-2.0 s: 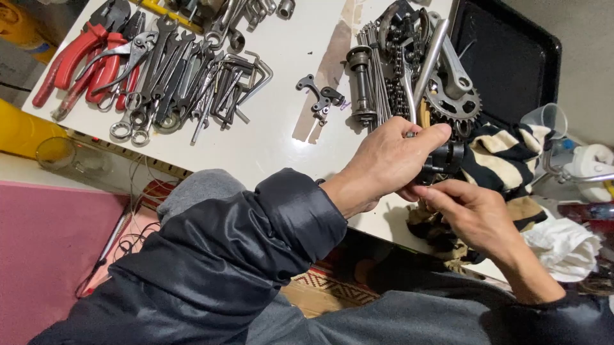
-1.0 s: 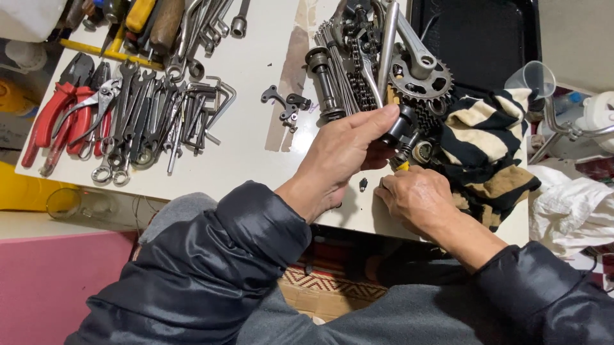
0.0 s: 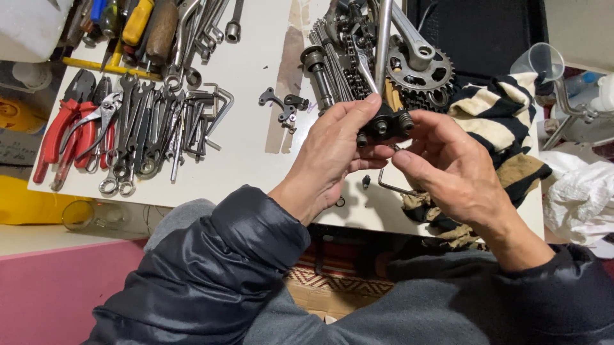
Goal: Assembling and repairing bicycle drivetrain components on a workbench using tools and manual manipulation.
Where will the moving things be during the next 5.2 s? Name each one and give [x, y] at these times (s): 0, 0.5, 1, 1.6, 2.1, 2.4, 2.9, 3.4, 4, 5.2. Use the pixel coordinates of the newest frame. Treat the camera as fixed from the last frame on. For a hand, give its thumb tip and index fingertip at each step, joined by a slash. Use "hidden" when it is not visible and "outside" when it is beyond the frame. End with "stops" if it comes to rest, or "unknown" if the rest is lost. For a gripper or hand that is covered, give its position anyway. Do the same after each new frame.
black brake caliper body: [383, 127] [386, 134] [374, 137] [368, 135] [359, 142] [357, 144] [361, 149] [355, 144] [288, 144] [280, 153]
left hand: [377, 98]/[380, 110] [381, 106]/[381, 126] [375, 108]/[377, 125] [383, 142]/[372, 125] [370, 154]/[373, 133] [370, 150]/[364, 133] [369, 143]/[372, 149] [358, 126]/[358, 147] [295, 151]/[291, 141] [276, 163]/[281, 141]
right hand: [398, 156]/[406, 116] [388, 138]/[402, 125] [386, 139]/[388, 119] [382, 135]/[377, 126] [384, 149]/[371, 131] [383, 155]/[380, 146] [384, 152]/[386, 151] [388, 155]/[380, 148] [382, 181]/[377, 174] [331, 203]/[338, 198]

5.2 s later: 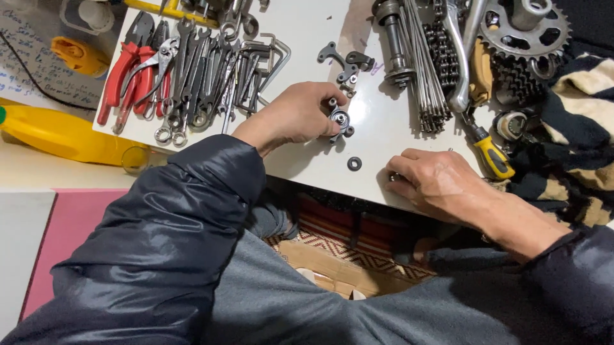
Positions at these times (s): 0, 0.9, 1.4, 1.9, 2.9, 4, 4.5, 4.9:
small coil spring: [394, 176] [455, 135] [489, 142] [432, 133] [408, 134] stops
left hand: [336, 132]/[343, 108] [378, 31]/[358, 80] [330, 60]/[325, 78] [315, 141]/[319, 95] [331, 150]/[335, 114] [319, 133]/[348, 112] [317, 132]/[353, 101] [318, 136]/[354, 95]
right hand: [389, 183]/[397, 178] [446, 146]/[446, 126] [489, 151]/[492, 132] [436, 145]/[438, 126] [420, 142]/[417, 141] [414, 152]/[415, 128] [417, 153]/[411, 129] [415, 152]/[409, 126]

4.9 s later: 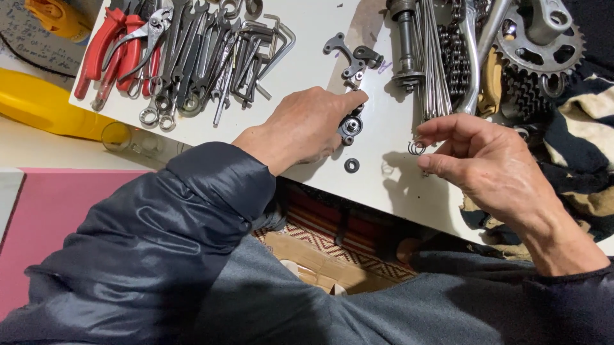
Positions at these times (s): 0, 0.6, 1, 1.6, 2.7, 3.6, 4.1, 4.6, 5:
black brake caliper body: [351, 126] [350, 128] [350, 131] [356, 145] stops
small coil spring: [416, 147] [418, 149] [414, 147] [416, 144] [350, 143] stops
left hand: [318, 134]/[360, 94] [341, 150]/[337, 117] [360, 152]/[333, 115] [367, 131]/[349, 107] [323, 150]/[360, 122] [328, 140]/[348, 135] [316, 132]/[347, 130] [323, 137]/[357, 129] [324, 134]/[356, 131]
right hand: [418, 163]/[415, 135] [419, 166]/[413, 137] [418, 165]/[411, 132] [418, 160]/[415, 130] [360, 157]/[360, 149] [354, 150]/[355, 142] stops

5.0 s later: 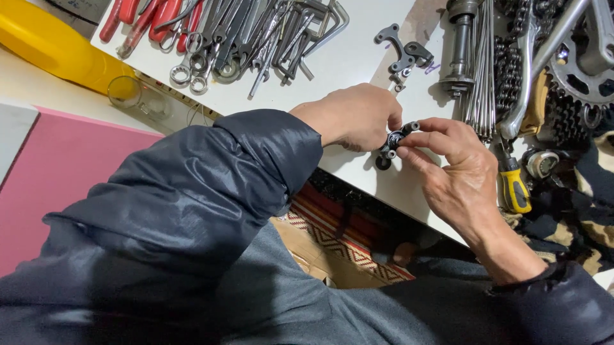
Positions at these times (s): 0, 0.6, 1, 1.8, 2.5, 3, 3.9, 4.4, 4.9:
left hand: [367, 126]/[396, 129] [369, 128]/[395, 130] [373, 127]/[388, 141] [375, 131]/[378, 146] [386, 133]/[381, 147] [394, 135]/[386, 149] [398, 139]/[392, 146] [398, 141]/[391, 159] [397, 140]/[395, 155]
right hand: [402, 150]/[402, 143] [401, 153]/[401, 143] [406, 153]/[400, 145] [404, 149]/[405, 136] [414, 151]/[421, 138] [409, 150]/[411, 139] [408, 146]/[406, 140] [424, 158]/[427, 137] [410, 154]/[413, 144]

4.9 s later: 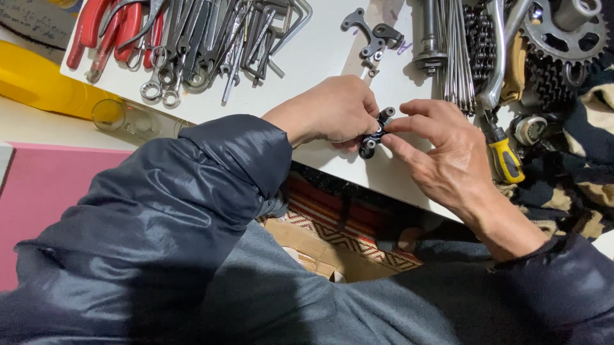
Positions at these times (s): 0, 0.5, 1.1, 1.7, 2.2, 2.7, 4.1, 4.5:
round black washer cap: [366, 152] [366, 152] [366, 152] [366, 152] [371, 152] [379, 152] stops
left hand: [371, 127]/[370, 142] [374, 124]/[372, 141] [374, 130]/[364, 146] [370, 125]/[373, 132] [369, 126]/[373, 129] [365, 121]/[383, 119] [369, 128]/[376, 124] [369, 127]/[377, 124]
right hand: [385, 140]/[387, 129] [384, 134]/[383, 128] [390, 154]/[397, 154] [368, 155]/[384, 150] [370, 156]/[384, 151] [392, 144]/[403, 135] [397, 152]/[396, 150] [374, 158]/[390, 144]

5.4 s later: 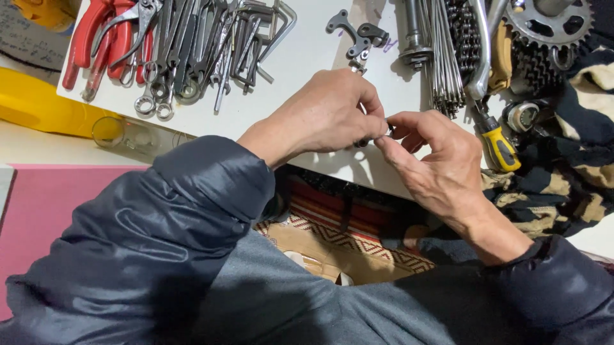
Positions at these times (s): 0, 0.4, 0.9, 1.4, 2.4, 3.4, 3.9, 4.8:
black brake caliper body: [365, 137] [368, 135] [372, 128] [371, 132] [372, 127] stops
round black washer cap: [388, 131] [387, 126] [377, 128] stops
left hand: [383, 125]/[380, 135] [378, 125]/[378, 127] [365, 126]/[373, 130] [368, 123]/[377, 124] [355, 118]/[368, 117] [359, 119]/[370, 122] [357, 118]/[367, 122] [361, 121]/[367, 120]

